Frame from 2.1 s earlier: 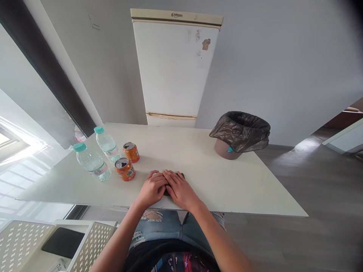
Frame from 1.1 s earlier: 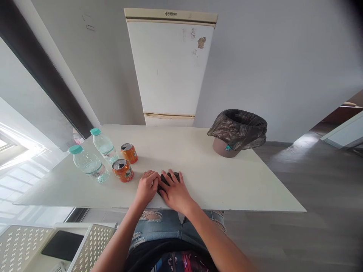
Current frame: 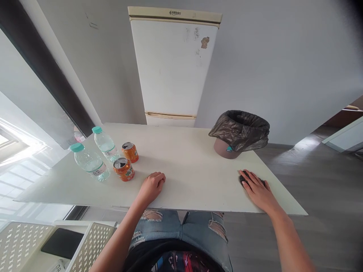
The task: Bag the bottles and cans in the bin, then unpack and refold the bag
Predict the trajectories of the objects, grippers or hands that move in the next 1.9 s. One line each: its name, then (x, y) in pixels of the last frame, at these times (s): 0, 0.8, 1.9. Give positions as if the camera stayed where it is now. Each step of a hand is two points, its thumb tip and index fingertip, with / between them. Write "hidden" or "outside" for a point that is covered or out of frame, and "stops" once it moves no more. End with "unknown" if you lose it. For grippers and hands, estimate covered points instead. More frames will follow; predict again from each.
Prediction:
small mauve waste bin: (231, 144) (230, 145) (179, 144)
translucent black bin liner: (240, 130) (235, 130) (179, 132)
right hand: (244, 183)/(239, 172) (241, 133)/(235, 125) (128, 142)/(120, 128)

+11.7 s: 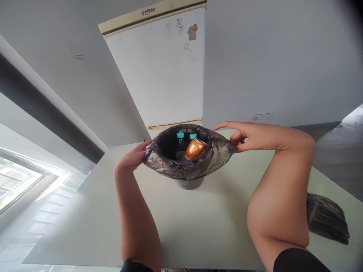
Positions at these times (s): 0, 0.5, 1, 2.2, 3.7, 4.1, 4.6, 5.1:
translucent black bin liner: (189, 157) (181, 151) (180, 142) (178, 142) (178, 139) (180, 142) (182, 142) (186, 143)
left hand: (157, 154)/(160, 147) (127, 132)/(124, 132) (122, 129)/(127, 138) (134, 129)/(131, 127) (122, 127)/(131, 133) (131, 117)/(138, 131) (172, 127)/(177, 120) (189, 138)/(189, 137)
right hand: (232, 151)/(217, 137) (230, 119)/(227, 125) (230, 103)/(232, 115) (209, 117)/(210, 113) (218, 107)/(210, 114) (216, 104)/(213, 116) (187, 126)/(192, 131) (181, 124)/(191, 118)

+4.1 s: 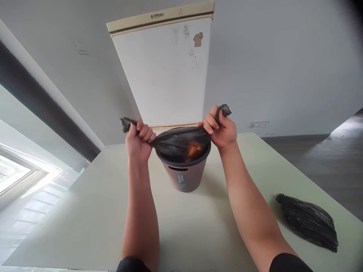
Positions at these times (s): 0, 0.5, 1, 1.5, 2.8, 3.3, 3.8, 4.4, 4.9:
left hand: (135, 116)/(140, 130) (176, 128)/(180, 122) (193, 140)/(192, 140) (176, 126)/(180, 125) (167, 131)/(161, 137) (166, 123)/(165, 127) (173, 122)/(177, 123) (190, 132)/(185, 133) (185, 126)/(184, 128)
right hand: (220, 109)/(215, 120) (190, 129)/(195, 134) (184, 126)/(194, 121) (181, 137)/(188, 126) (179, 134)/(168, 133) (184, 124)/(175, 130) (185, 125)/(178, 123) (181, 123)/(181, 128) (178, 125)/(188, 122)

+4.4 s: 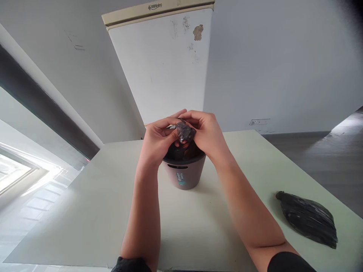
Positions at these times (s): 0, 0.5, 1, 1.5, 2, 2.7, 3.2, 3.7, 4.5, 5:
left hand: (189, 129)/(184, 130) (184, 123)/(183, 124) (169, 126)/(173, 122) (170, 135)/(173, 141) (175, 128)/(169, 141) (173, 124)/(169, 140) (171, 125)/(174, 131) (163, 125)/(164, 122) (158, 125)/(158, 123) (158, 124)/(158, 122)
right hand: (179, 119)/(180, 125) (177, 122)/(187, 119) (179, 133)/(183, 131) (187, 131)/(176, 131) (184, 129)/(182, 127) (181, 129)/(174, 131) (185, 131)/(179, 135) (192, 131)/(190, 136) (183, 132)/(191, 131) (186, 137)/(193, 140)

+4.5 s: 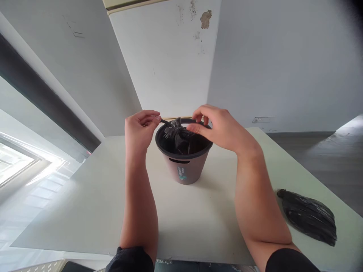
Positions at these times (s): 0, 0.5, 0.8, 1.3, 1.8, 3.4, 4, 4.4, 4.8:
translucent black bin liner: (180, 136) (180, 136) (181, 135) (181, 137) (180, 140) (311, 81) (227, 129) (236, 136) (243, 144)
left hand: (161, 118)/(160, 116) (160, 117)/(161, 114) (159, 120)/(159, 115) (155, 124)/(154, 117) (178, 118)/(170, 113) (132, 110)/(145, 107) (146, 108)/(159, 113) (148, 109)/(160, 112) (155, 110)/(165, 114)
right hand: (186, 125)/(195, 124) (190, 130)/(196, 134) (193, 124)/(200, 127) (197, 136)/(211, 140) (177, 124)/(179, 124) outside (256, 84)/(258, 90) (269, 106)/(275, 107) (290, 127)/(296, 131)

